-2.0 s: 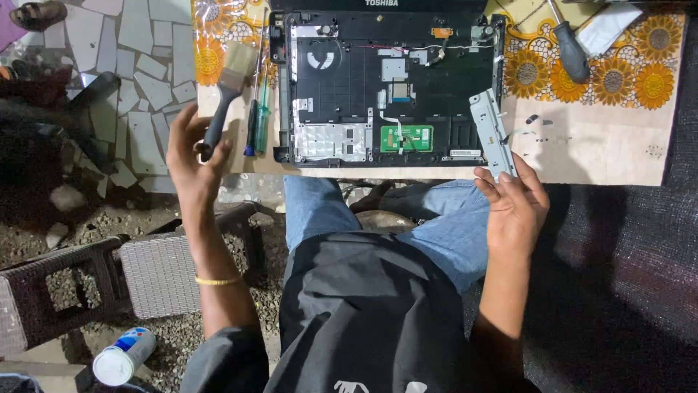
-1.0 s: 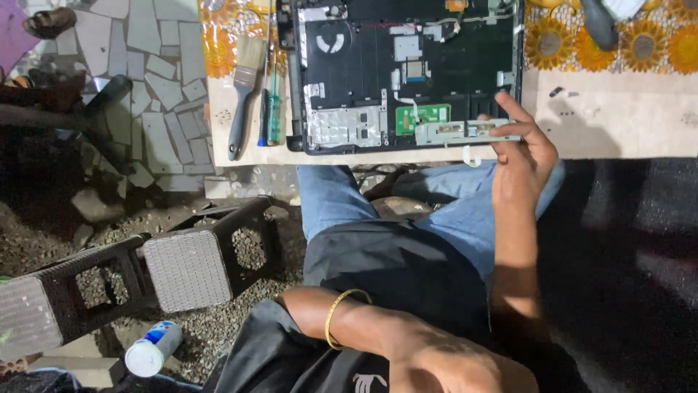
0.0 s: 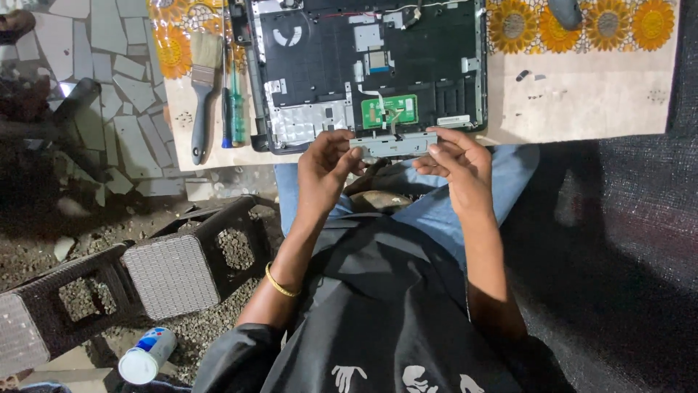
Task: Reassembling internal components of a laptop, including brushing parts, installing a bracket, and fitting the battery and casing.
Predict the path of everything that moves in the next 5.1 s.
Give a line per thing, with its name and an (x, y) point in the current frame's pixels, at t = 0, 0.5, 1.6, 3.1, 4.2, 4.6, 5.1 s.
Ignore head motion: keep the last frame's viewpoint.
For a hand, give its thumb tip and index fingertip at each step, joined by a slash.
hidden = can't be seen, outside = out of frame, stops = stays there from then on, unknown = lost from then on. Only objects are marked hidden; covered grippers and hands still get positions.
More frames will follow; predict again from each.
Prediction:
silver metal touchpad bracket: (393, 145) (396, 129) stops
left hand: (358, 151)/(353, 136) (361, 139)/(354, 112) (364, 148)/(362, 128) (358, 138)/(359, 120) stops
right hand: (430, 148)/(430, 130) (436, 130)/(440, 122) (431, 120)/(432, 111) (434, 119)/(432, 107) (425, 126)/(427, 111) stops

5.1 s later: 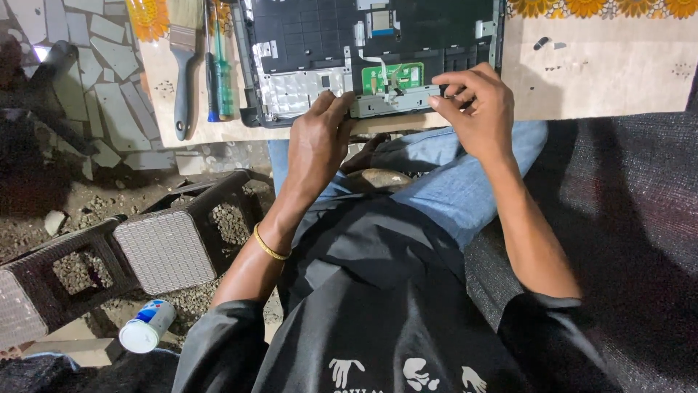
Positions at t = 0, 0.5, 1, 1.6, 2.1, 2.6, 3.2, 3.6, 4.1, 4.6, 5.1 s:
left hand: (347, 117)/(354, 93) (347, 117)/(354, 94) (348, 120)/(355, 95) (361, 121)/(353, 89) (359, 119)/(359, 98) (355, 120)/(358, 95) (360, 115)/(354, 92) (382, 74)/(386, 64) (384, 67)/(392, 70) (384, 66)/(395, 69) (384, 67)/(389, 77)
right hand: (432, 99)/(436, 82) (426, 120)/(436, 84) (429, 111)/(434, 89) (419, 115)/(429, 84) (421, 112)/(427, 87) (421, 114)/(428, 85) (402, 66)/(401, 62) (402, 66)/(406, 64) (410, 66)/(409, 64) stops

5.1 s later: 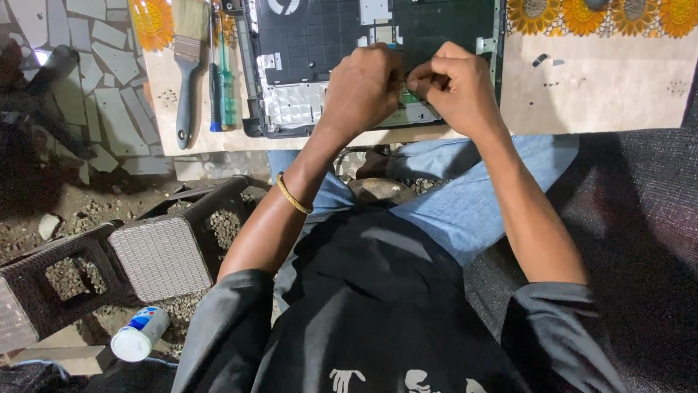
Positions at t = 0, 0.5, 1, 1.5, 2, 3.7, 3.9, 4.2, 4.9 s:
left hand: (386, 82)/(391, 92) (395, 83)/(405, 86) (393, 85)/(396, 92) (391, 85)/(400, 86) (389, 77)/(408, 72) (303, 174)/(276, 158) (300, 176)/(271, 163) (274, 182)/(261, 172) (234, 114)/(211, 114)
right hand: (413, 83)/(411, 80) (417, 90)/(416, 82) (414, 91)/(417, 84) (414, 87)/(417, 85) (417, 86)/(424, 72) (464, 354)/(468, 347) (608, 280)/(548, 296) (579, 139)/(574, 135) (569, 132)/(565, 128)

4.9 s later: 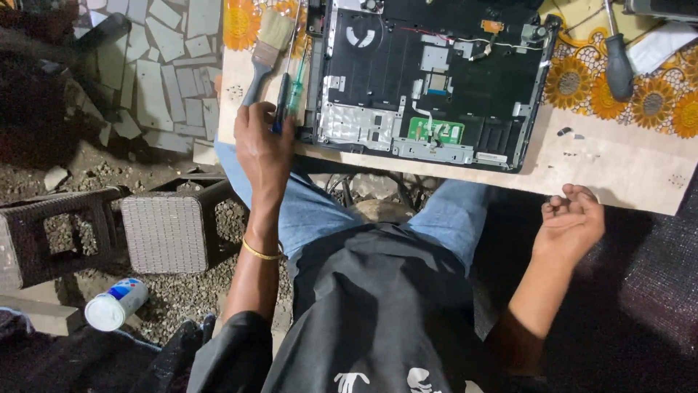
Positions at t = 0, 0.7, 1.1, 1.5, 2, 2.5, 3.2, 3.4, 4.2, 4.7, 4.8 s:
black screwdriver with blue cap: (285, 83) (275, 86) (449, 218) (467, 214) (461, 213) (423, 209) (386, 184) (403, 156) (447, 142) (437, 170) (436, 170)
left hand: (290, 117)/(271, 113) (287, 123)/(286, 128) (431, 234)/(419, 236) (450, 229)/(441, 225) (440, 233)/(434, 227) (403, 227)/(405, 224) (389, 181)/(395, 176) (419, 153)/(421, 156) (468, 147)/(469, 148) (460, 167)/(465, 171) (458, 167)/(464, 170)
right hand: (581, 198)/(578, 194) (575, 202)/(572, 198) (568, 200)/(566, 195) (568, 199)/(565, 193) (577, 172)/(564, 162) (535, 135)/(529, 132) (467, 162)/(454, 155) (444, 180)/(425, 175) (465, 167)/(438, 181) (485, 166)/(466, 161) (483, 164)/(467, 161)

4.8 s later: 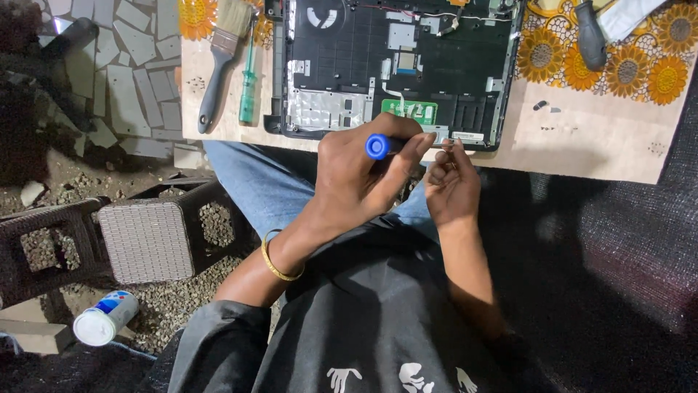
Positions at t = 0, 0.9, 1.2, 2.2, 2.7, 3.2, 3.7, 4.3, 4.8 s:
black screwdriver with blue cap: (399, 145) (389, 147) (391, 149) (397, 159) (393, 164) (360, 132) (383, 148) (407, 141) (437, 141)
left hand: (419, 139)/(427, 142) (412, 140)/(420, 141) (414, 142)/(422, 143) (419, 153)/(428, 150) (410, 162)/(420, 157) (353, 129)/(366, 128) (388, 143)/(395, 144) (424, 141)/(430, 142) (452, 145)/(457, 133)
right hand: (460, 144)/(445, 142) (465, 144)/(456, 140) (464, 144)/(455, 141) (461, 147)/(454, 141) (463, 143)/(445, 132) (439, 148)/(465, 112) (440, 143)/(447, 124) (439, 145)/(448, 129) (446, 146)/(450, 128)

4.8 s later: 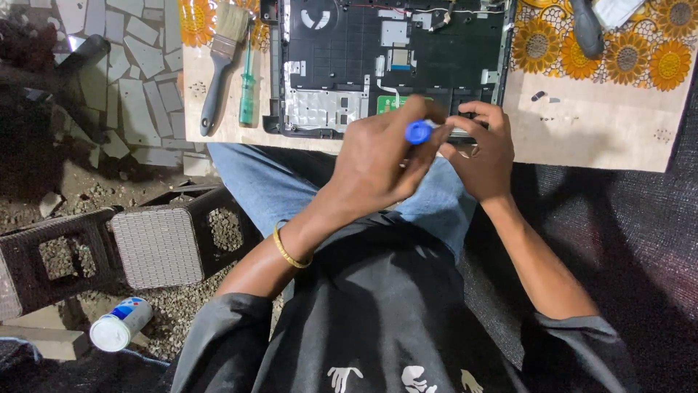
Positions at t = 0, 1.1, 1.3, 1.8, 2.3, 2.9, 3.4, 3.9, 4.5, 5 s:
black screwdriver with blue cap: (425, 131) (522, 118) (523, 123) (526, 135) (532, 132) (516, 120) (520, 115) (510, 100) (526, 105) (531, 105)
left hand: (440, 134)/(444, 122) (518, 136)/(534, 107) (514, 143)/(513, 118) (520, 159)/(527, 122) (513, 148)/(517, 128) (496, 133)/(519, 105) (496, 128)/(500, 117) (496, 116)/(487, 113) (484, 137)/(486, 100) (417, 132)/(428, 117)
right hand: (442, 140)/(446, 122) (548, 131)/(549, 105) (521, 129)/(564, 108) (516, 132)/(550, 120) (512, 142)/(516, 119) (506, 124)/(523, 105) (490, 121)/(534, 109) (514, 106)/(526, 79) (517, 95)/(539, 90) (534, 88)/(554, 86)

